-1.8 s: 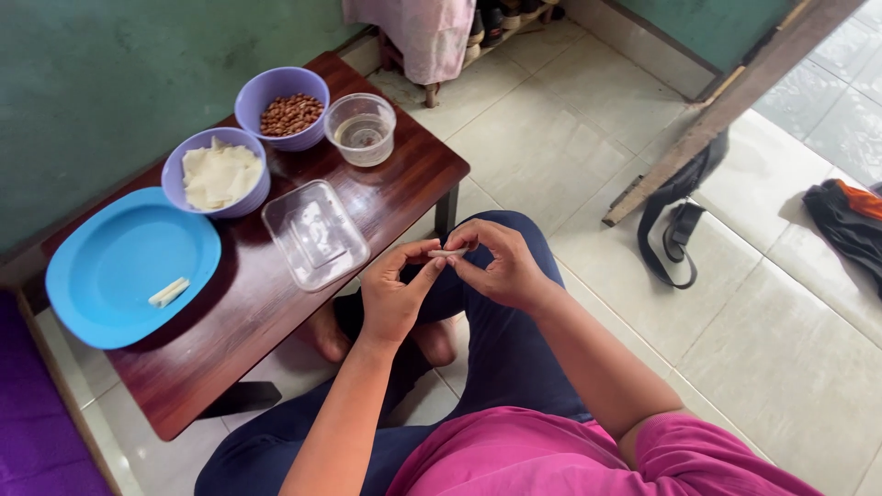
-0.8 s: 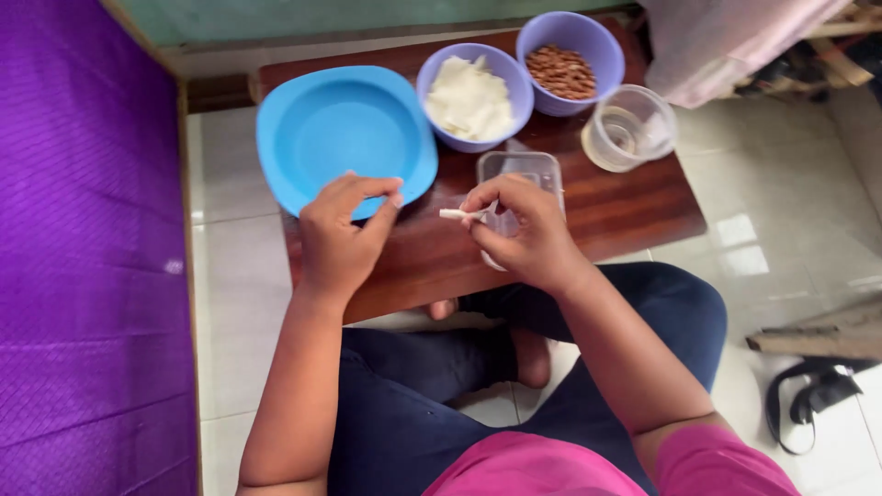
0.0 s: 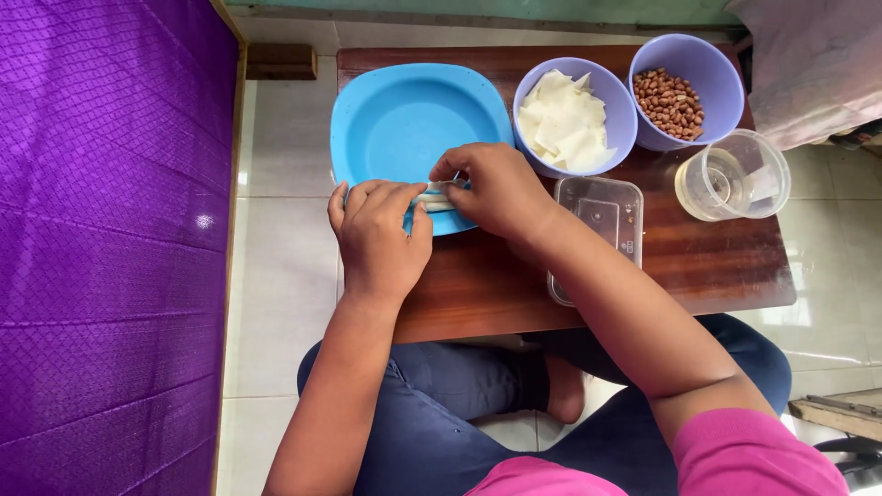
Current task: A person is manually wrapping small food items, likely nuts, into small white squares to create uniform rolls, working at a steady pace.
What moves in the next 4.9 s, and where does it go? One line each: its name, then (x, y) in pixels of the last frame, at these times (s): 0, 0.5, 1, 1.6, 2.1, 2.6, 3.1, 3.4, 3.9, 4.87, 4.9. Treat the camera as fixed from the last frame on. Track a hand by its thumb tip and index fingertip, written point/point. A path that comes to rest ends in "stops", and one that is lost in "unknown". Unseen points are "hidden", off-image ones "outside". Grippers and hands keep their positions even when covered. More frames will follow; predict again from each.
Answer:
small white wrapped roll: (441, 185) (433, 195) (438, 191) (445, 196) (453, 194) (460, 192) stops
left hand: (418, 207)/(424, 190) (416, 210)/(420, 198) (418, 210)/(421, 198) (430, 211)/(429, 195) (445, 208)/(445, 191) (515, 268)/(521, 217) (545, 337)/(574, 246) (563, 331)/(589, 246) (541, 121)/(532, 104) (539, 117)/(534, 121) (541, 117)/(535, 122)
right hand: (447, 186)/(440, 180) (440, 192)/(429, 191) (447, 192)/(434, 188) (453, 227)/(436, 190) (451, 249)/(436, 187) (533, 312)/(527, 246) (621, 341)/(640, 245) (640, 334)/(660, 242) (590, 124)/(589, 111) (576, 134)/(577, 115) (576, 134)/(577, 115)

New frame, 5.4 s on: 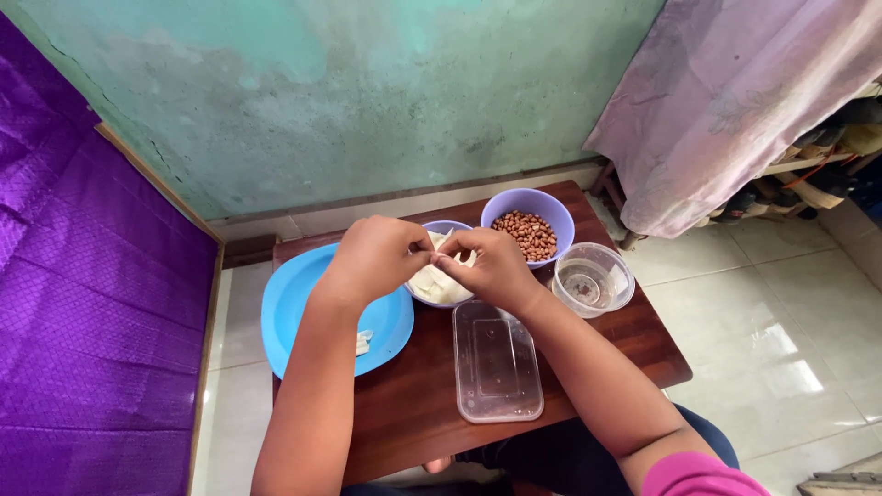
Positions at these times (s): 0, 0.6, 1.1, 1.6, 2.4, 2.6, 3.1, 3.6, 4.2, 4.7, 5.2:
thin white square wrapper: (444, 248) (459, 268) (461, 282) (451, 288) (513, 328) (541, 336) (511, 335) (502, 321) (504, 320) stops
left hand: (422, 258)/(423, 261) (437, 277)/(423, 285) (448, 278)/(443, 291) (436, 286)/(436, 295) (494, 334)/(494, 322) (530, 349)/(525, 332) (515, 351)/(509, 328) (510, 331)/(502, 327) (508, 323)/(504, 323) (508, 325)/(508, 308) (512, 329)/(507, 310)
right hand: (436, 259)/(437, 256) (449, 264)/(454, 257) (467, 270)/(473, 272) (459, 284)/(463, 287) (514, 324)/(520, 326) (534, 325)/(538, 328) (512, 331)/(515, 334) (512, 321)/(514, 324) (517, 324)/(524, 315) (526, 323)/(520, 315) (523, 317)/(528, 305)

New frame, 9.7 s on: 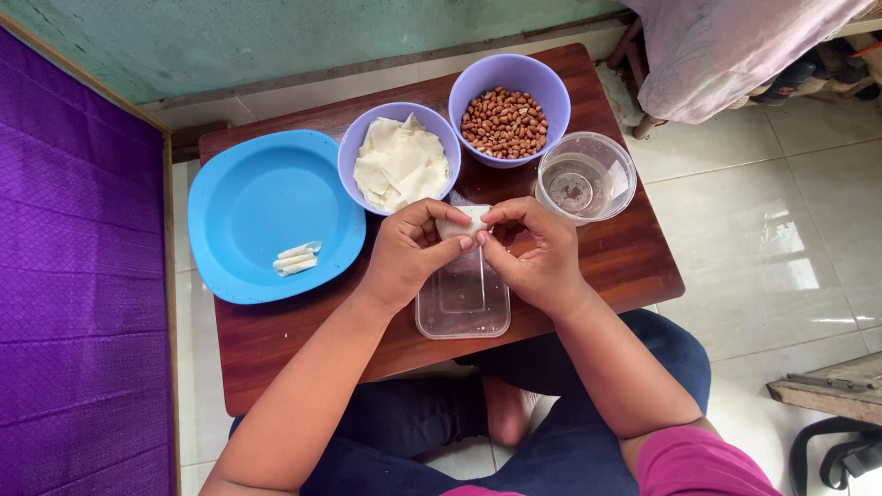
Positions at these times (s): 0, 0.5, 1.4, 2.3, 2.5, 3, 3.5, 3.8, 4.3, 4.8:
left hand: (474, 243)/(469, 219) (475, 246)/(470, 221) (474, 240)/(470, 220) (464, 232)/(456, 210) (464, 235)/(457, 211) (463, 238)/(461, 213) (476, 246)/(464, 200) stops
right hand: (481, 230)/(486, 221) (482, 231)/(487, 220) (484, 231)/(488, 218) (500, 225)/(506, 195) (498, 224)/(505, 191) (496, 224)/(507, 187) (495, 224)/(504, 187) (487, 229)/(494, 180) (484, 232)/(492, 187) (481, 233)/(488, 190)

